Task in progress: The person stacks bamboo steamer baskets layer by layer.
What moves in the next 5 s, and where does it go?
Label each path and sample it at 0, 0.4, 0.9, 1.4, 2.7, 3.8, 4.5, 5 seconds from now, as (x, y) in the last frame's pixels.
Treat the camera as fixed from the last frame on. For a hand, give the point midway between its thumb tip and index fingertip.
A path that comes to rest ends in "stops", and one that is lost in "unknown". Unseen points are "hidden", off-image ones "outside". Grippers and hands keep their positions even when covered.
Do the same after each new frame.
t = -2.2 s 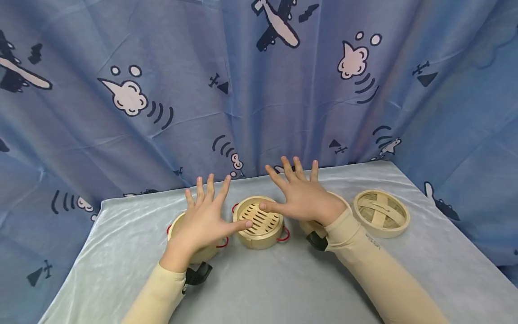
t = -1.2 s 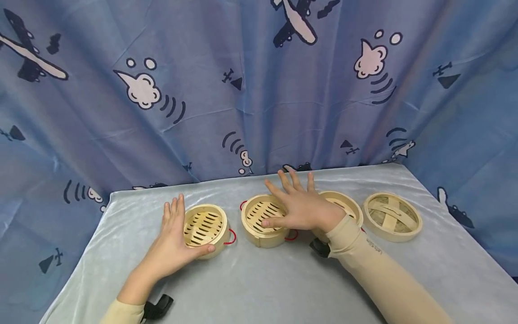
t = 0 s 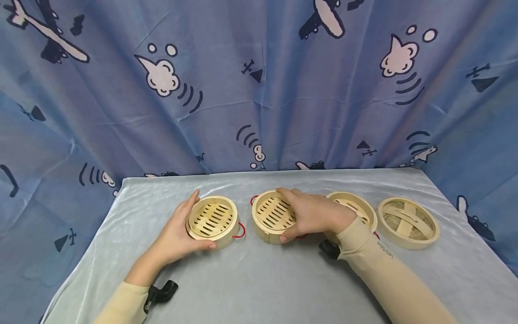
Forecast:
bamboo steamer basket with red handles: (275, 217) (275, 216) (275, 215) (263, 205) (222, 209) (208, 210) stops
left hand: (217, 216) (216, 216) (215, 216) (213, 216) (212, 217) (205, 211) (207, 215) (208, 215)
right hand: (286, 213) (286, 213) (287, 209) (274, 200) (234, 202) (221, 205) (221, 207) (226, 206)

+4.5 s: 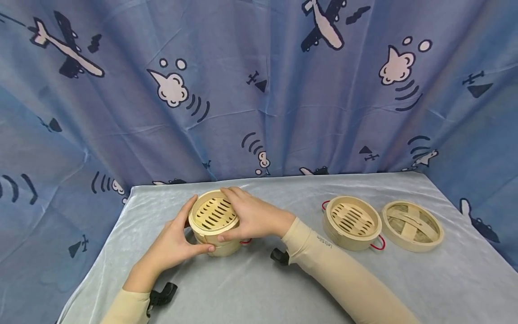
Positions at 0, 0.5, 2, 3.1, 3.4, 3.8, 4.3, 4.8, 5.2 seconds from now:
bamboo steamer basket with red handles: (352, 223) (352, 223) (352, 223) (352, 223) (352, 223) (352, 223) (351, 224) (347, 223) (327, 219)
right hand: (228, 211) (233, 211) (304, 202) (349, 214) (354, 216) (357, 227) (357, 225) (352, 219) (335, 211)

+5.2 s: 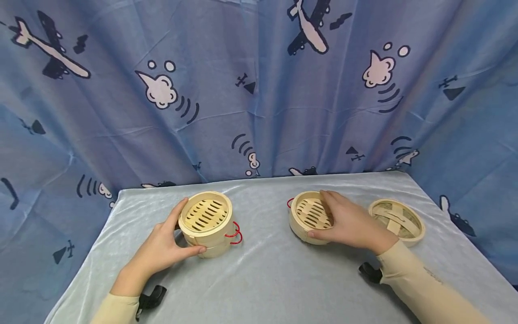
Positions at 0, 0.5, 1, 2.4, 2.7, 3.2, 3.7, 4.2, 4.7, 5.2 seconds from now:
bamboo steamer basket with red handles: (314, 217) (291, 207) (274, 205) (234, 205) (227, 205) (217, 203) (208, 203) (203, 205) stops
right hand: (323, 209) (299, 198) (282, 198) (243, 198) (235, 199) (227, 196) (218, 197) (211, 197) stops

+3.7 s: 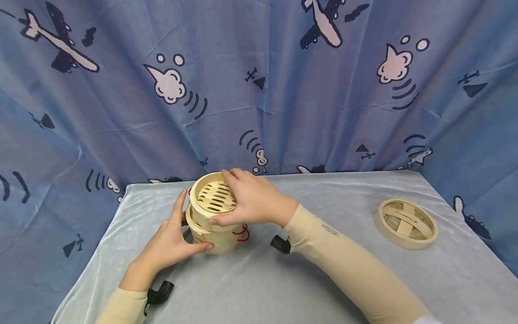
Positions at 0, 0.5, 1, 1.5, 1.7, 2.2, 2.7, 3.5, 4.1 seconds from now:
right hand: (226, 194) (220, 195) (216, 196) (218, 196) (217, 195) (221, 195) (241, 201) (267, 198) (290, 196)

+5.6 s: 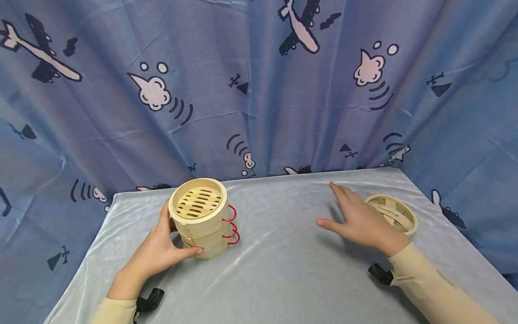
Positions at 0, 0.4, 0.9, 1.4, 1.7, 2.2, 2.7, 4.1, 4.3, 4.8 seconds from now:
right hand: (332, 199) (348, 202) (365, 204) (383, 208) (384, 210) stops

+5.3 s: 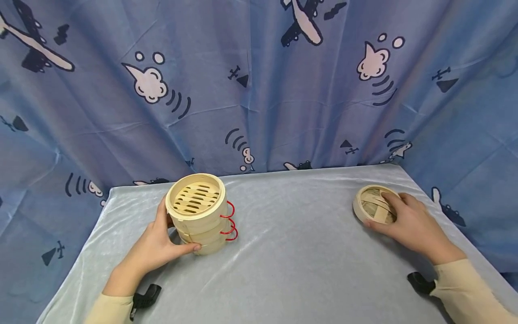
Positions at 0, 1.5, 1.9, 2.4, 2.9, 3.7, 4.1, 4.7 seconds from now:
woven bamboo steamer lid: (380, 207) (341, 193) (330, 192) (318, 192) (306, 190) (295, 183) (286, 178) (277, 171)
right hand: (382, 205) (343, 194) (332, 193) (321, 193) (309, 191) (299, 185) (292, 180) (282, 175)

